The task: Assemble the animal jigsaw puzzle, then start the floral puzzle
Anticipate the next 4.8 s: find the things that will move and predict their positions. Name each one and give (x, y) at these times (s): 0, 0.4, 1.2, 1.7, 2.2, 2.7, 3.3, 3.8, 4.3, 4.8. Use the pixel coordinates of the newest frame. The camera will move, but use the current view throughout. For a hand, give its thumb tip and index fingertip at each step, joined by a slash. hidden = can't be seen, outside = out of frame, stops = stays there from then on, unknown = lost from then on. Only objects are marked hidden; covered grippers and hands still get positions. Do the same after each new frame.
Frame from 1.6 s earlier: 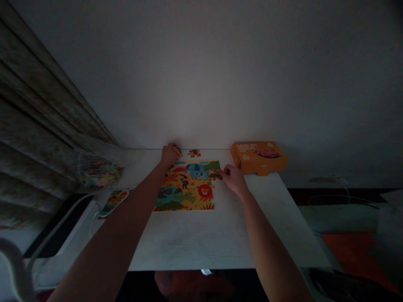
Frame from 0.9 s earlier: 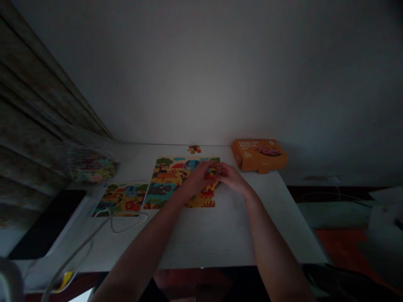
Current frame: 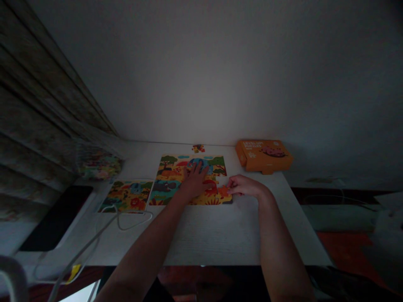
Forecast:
multicolored edge jigsaw piece: (198, 148) (198, 148) (198, 148) (200, 148) (203, 151) (207, 156) (216, 172) (222, 179) stops
left hand: (213, 183)/(208, 167) (213, 183)/(208, 167) (201, 161)/(201, 155) (197, 148)/(196, 147) unknown
right hand: (227, 194)/(229, 191) (224, 195)/(228, 191) (229, 163)/(239, 172) (229, 164)/(238, 172) (229, 164)/(236, 172) (225, 166)/(230, 168) (217, 183)/(213, 172) (224, 179)/(226, 178) (222, 179)/(223, 179) (224, 180)/(226, 178)

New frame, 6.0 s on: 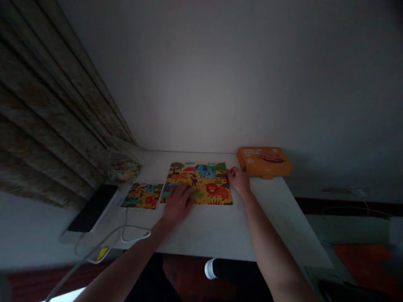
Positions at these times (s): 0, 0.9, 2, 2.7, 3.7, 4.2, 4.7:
animal jigsaw puzzle: (197, 182) (199, 185) (200, 193) (247, 208) (239, 206) (200, 204) (197, 207)
left hand: (194, 197)/(196, 189) (191, 207)/(193, 197) (179, 214)/(179, 203) (223, 243)/(227, 234) (183, 203)/(186, 195) (190, 208)/(192, 196) (187, 190)/(186, 181)
right hand: (228, 169)/(229, 173) (221, 185)/(224, 178) (217, 207)/(222, 195) (268, 214)/(274, 215) (256, 212)/(273, 206) (211, 208)/(229, 200) (208, 192)/(214, 182)

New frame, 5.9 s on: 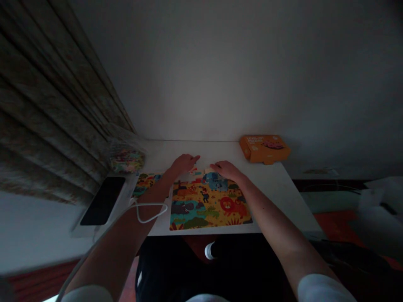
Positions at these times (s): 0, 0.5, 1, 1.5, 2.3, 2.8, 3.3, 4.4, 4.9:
left hand: (200, 156)/(193, 166) (197, 153)/(194, 152) (203, 179)/(198, 172) (201, 160)/(201, 158) (203, 185)/(200, 175) (205, 179)/(198, 177) (204, 176)/(198, 179) (203, 155)/(197, 160) (212, 155)/(216, 157)
right hand: (210, 165)/(214, 173) (207, 182)/(209, 170) (206, 178)/(208, 173) (206, 151)/(211, 161) (217, 166)/(216, 162) (211, 182)/(218, 177) (209, 179)/(216, 182) (211, 154)/(214, 159) (214, 153)/(213, 155)

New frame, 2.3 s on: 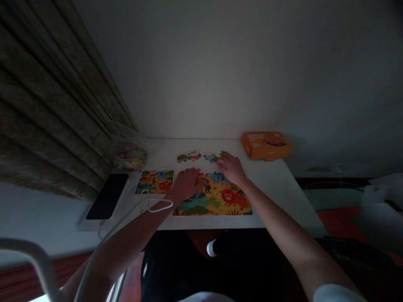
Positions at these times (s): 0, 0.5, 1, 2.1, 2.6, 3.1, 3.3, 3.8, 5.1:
left hand: (204, 181)/(201, 171) (206, 176)/(199, 174) (206, 173)/(199, 176) (204, 153)/(198, 157) (213, 152)/(217, 154) (209, 154)/(207, 149) (207, 158)/(205, 148) (223, 168)/(222, 159) (210, 168)/(209, 163)
right hand: (218, 163)/(217, 159) (213, 179)/(219, 174) (210, 176)/(217, 179) (212, 151)/(215, 156) (215, 150)/(214, 153) (211, 146)/(212, 149) (210, 145)/(209, 147) (216, 144)/(210, 146) (223, 188)/(223, 181)

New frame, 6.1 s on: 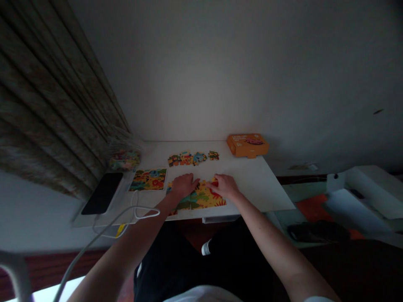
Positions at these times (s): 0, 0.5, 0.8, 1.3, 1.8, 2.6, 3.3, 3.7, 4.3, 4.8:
animal jigsaw puzzle: (200, 195) (200, 194) (199, 196) (199, 196) (195, 196) (194, 197) (198, 193) (196, 194) (193, 190) (195, 174)
left hand: (198, 180)/(193, 182) (201, 172)/(200, 172) (211, 178)/(209, 173) (199, 164)/(200, 159) (195, 188)/(194, 180) (191, 170)/(189, 172) (195, 179)/(197, 174) (195, 163)/(194, 157) (183, 186)/(183, 177) (192, 195)/(190, 182)
right hand: (206, 183)/(215, 183) (208, 162)/(211, 170) (206, 160)/(210, 166) (208, 152)/(208, 154) (194, 194)/(197, 181) (194, 179)/(201, 180) (207, 169)/(205, 173) (211, 154)/(209, 157) (199, 199)/(201, 185) (211, 171)/(215, 164)

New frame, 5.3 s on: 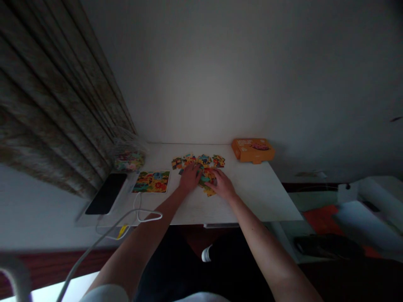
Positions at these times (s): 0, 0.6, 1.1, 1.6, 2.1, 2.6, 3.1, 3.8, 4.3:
animal jigsaw puzzle: (201, 172) (199, 172) (198, 175) (198, 180) (201, 179) stops
left hand: (201, 172)/(199, 166) (187, 163)/(179, 158) (193, 163)/(190, 157) (191, 161)/(188, 158) (189, 161)/(189, 158) (198, 176)/(198, 170) (208, 196)/(203, 178) (209, 192)/(206, 175) (211, 188)/(208, 177)
right hand: (206, 181)/(208, 171) (214, 160)/(223, 156) (202, 156)/(206, 156) (195, 158)/(202, 162) (209, 154)/(212, 164) (205, 168)/(210, 163) (203, 178)/(211, 169) (209, 180)/(214, 175) (211, 183)/(214, 172)

